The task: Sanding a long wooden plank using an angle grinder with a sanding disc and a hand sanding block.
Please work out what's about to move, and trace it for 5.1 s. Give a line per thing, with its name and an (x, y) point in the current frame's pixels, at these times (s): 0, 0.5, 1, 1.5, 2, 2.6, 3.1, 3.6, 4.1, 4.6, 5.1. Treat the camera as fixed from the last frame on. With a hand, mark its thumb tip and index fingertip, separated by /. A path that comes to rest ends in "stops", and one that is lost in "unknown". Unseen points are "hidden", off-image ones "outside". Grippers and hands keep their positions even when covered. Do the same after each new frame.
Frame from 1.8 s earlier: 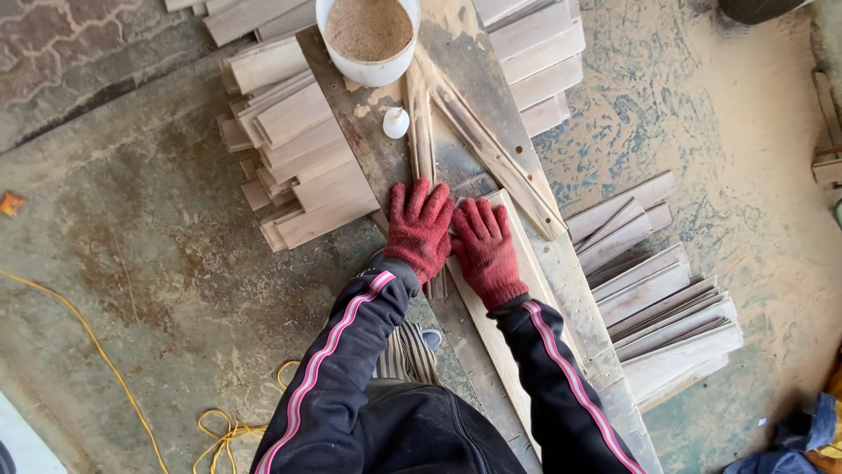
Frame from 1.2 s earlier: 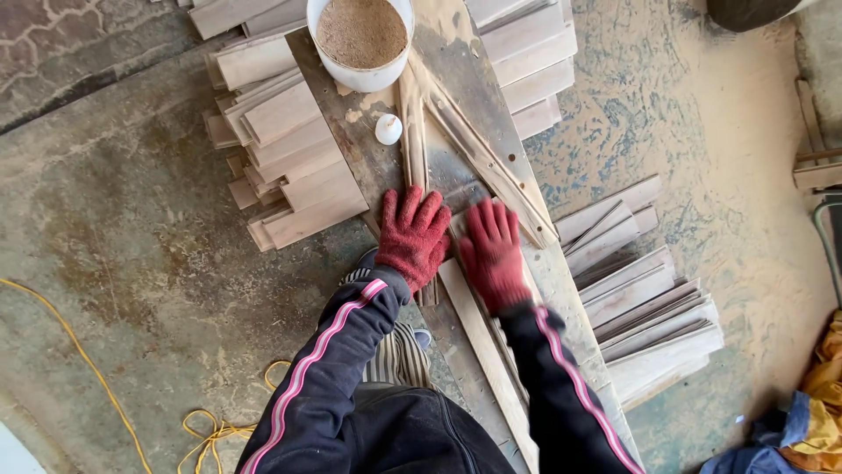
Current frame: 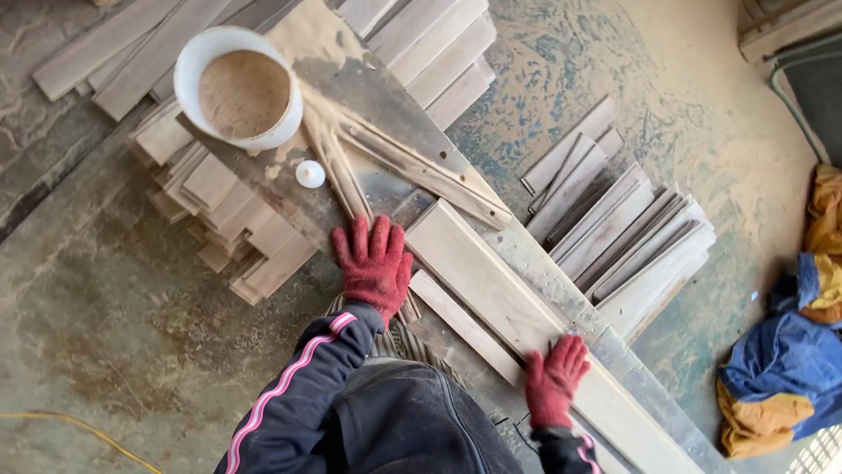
small gray sandpaper piece: hidden hidden hidden hidden (552, 384) hidden hidden hidden hidden (556, 375) (566, 369)
left hand: (410, 256)/(400, 227) (412, 254)/(403, 226) (407, 256)/(403, 225) (406, 253)/(395, 222) (430, 281)/(428, 243) (433, 293)/(457, 265) (468, 299)/(460, 268) (474, 305)/(462, 265) (483, 318)/(470, 266) stops
right hand: (524, 350)/(562, 329) (427, 299)/(443, 267) (409, 263)/(425, 233) (562, 396)/(587, 394) (524, 398)/(538, 377) (520, 376)/(528, 352) (501, 342)/(515, 321) (591, 417)/(610, 408) (589, 432)/(603, 422) (536, 402)/(546, 377) (525, 386)/(539, 362)

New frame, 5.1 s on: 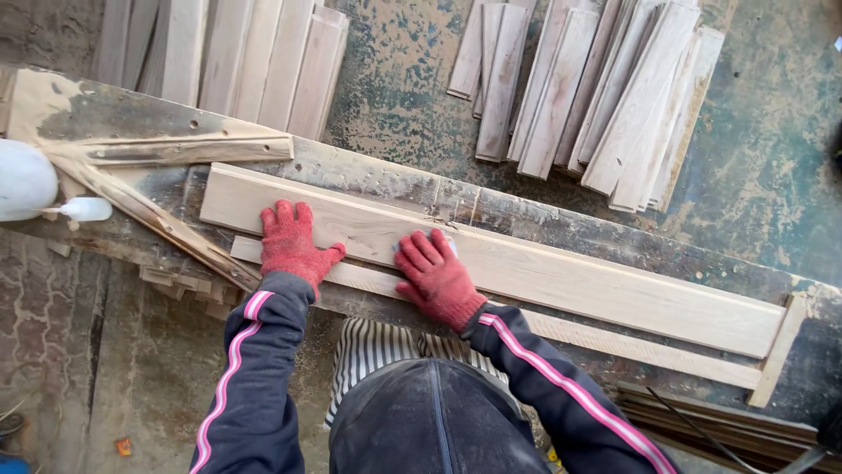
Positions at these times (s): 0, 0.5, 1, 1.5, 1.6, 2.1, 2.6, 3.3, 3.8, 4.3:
small gray sandpaper piece: (442, 246) (486, 266) (530, 286) (520, 281) (518, 281) (365, 206) (434, 220) (447, 228) (663, 304) (634, 275)
left hand: (341, 249)/(301, 209) (341, 247)/(301, 208) (339, 249)/(299, 209) (337, 249)/(297, 209) (336, 249)/(296, 209) (336, 248)/(299, 207) (335, 248)/(298, 208) (337, 246)/(299, 204) (440, 260)/(395, 211) (473, 277)/(428, 216)
right hand: (403, 287)/(404, 256) (435, 304)/(440, 273) (509, 323)/(517, 292) (444, 302)/(447, 270) (496, 315)/(503, 285) (335, 248)/(337, 223) (390, 252)/(397, 228) (391, 242)/(407, 213) (618, 309)/(638, 290) (601, 299)/(624, 270)

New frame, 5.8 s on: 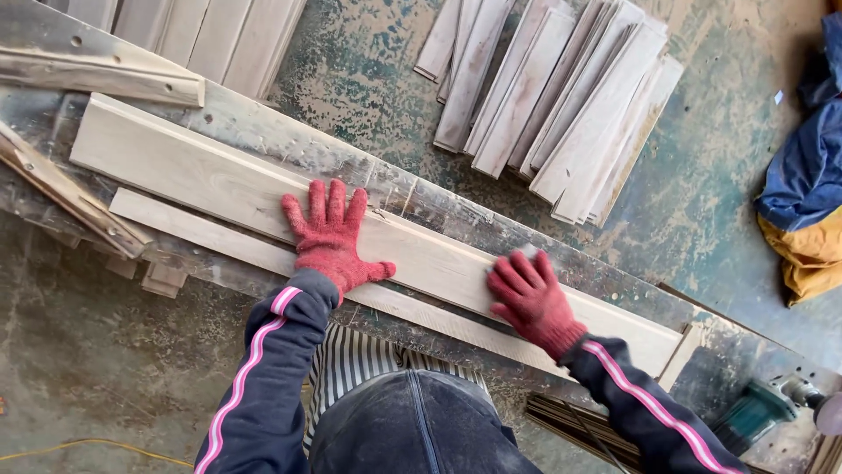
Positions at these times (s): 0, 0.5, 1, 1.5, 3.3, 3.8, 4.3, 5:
long pale wooden plank with a chipped edge: (395, 250) (395, 250) (395, 250) (395, 250) hidden hidden hidden (261, 277)
small gray sandpaper piece: (526, 255) (538, 294) (503, 276) (435, 220) (548, 290) (595, 295) (648, 311) outside
right hand: (485, 309)/(486, 274) (520, 330)/(526, 298) (486, 309)/(491, 277) (411, 273)/(417, 239) (518, 289)/(545, 278) (561, 308)/(586, 285) (630, 324)/(650, 308) outside

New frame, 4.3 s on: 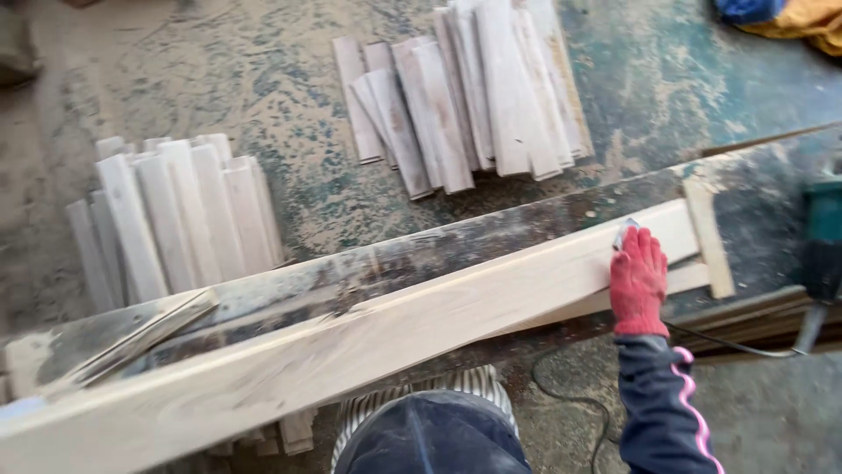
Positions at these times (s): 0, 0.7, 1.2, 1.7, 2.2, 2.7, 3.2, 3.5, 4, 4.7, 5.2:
long pale wooden plank with a chipped edge: hidden (273, 411) (240, 420) (274, 400) (298, 382) (286, 382) (288, 385) (276, 399) (280, 397) (266, 408) (291, 375)
small gray sandpaper piece: (626, 234) outside outside (99, 423) (169, 404) (233, 386) hidden hidden hidden hidden outside
right hand: (618, 255)/(629, 229) outside outside/(3, 451) outside/(90, 427) (192, 419)/(196, 369) (218, 437)/(229, 385) outside/(104, 446) (97, 455)/(84, 408) (70, 473)/(71, 413) (152, 466)/(132, 425) outside/(40, 459)

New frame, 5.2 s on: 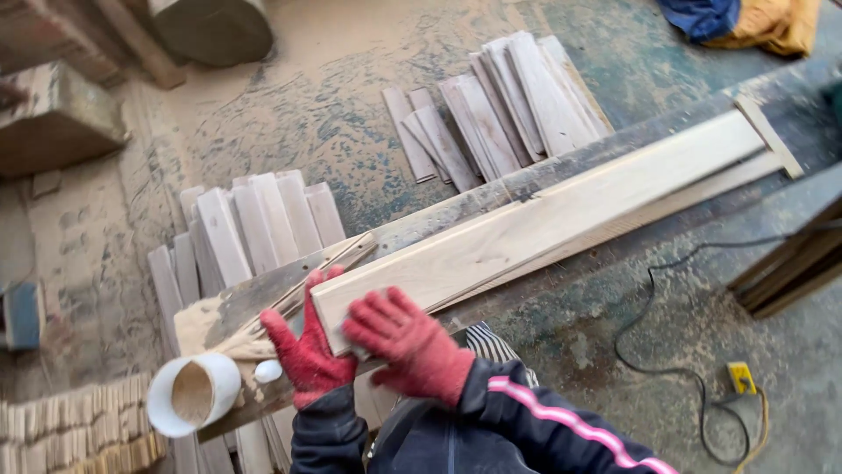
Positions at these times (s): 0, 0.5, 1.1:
long pale wooden plank with a chipped edge: (553, 221) (548, 202) (526, 244)
small gray sandpaper piece: (358, 345) (500, 218) (689, 167)
left hand: (261, 323)/(315, 276) (400, 333)/(382, 254) (409, 285)/(390, 286)
right hand: (380, 380)/(348, 318) (502, 231)/(497, 203) (680, 181)/(677, 166)

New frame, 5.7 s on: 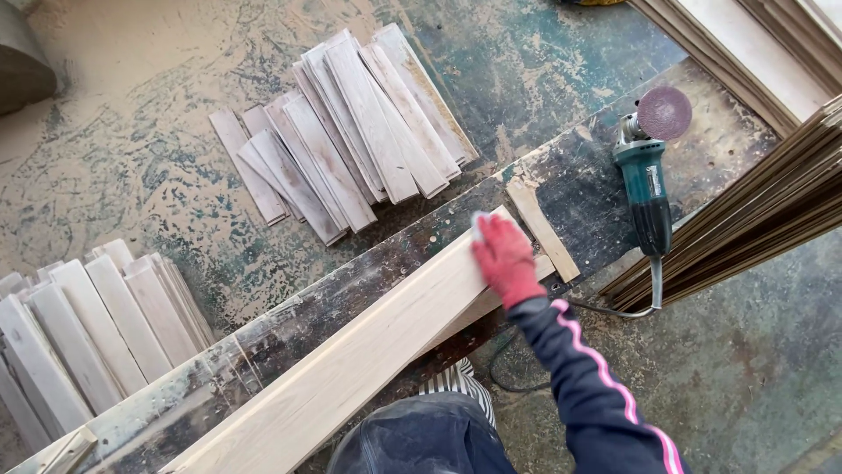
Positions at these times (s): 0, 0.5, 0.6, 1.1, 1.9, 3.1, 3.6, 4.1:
long pale wooden plank with a chipped edge: hidden hidden hidden (299, 457) outside outside outside outside
small gray sandpaper piece: (480, 225) (511, 214) (513, 208) (585, 217) hidden hidden hidden hidden
right hand: (473, 242)/(478, 216) (506, 226)/(515, 226) (508, 222)/(516, 216) (573, 235)/(616, 198) (372, 408)/(371, 396) unknown

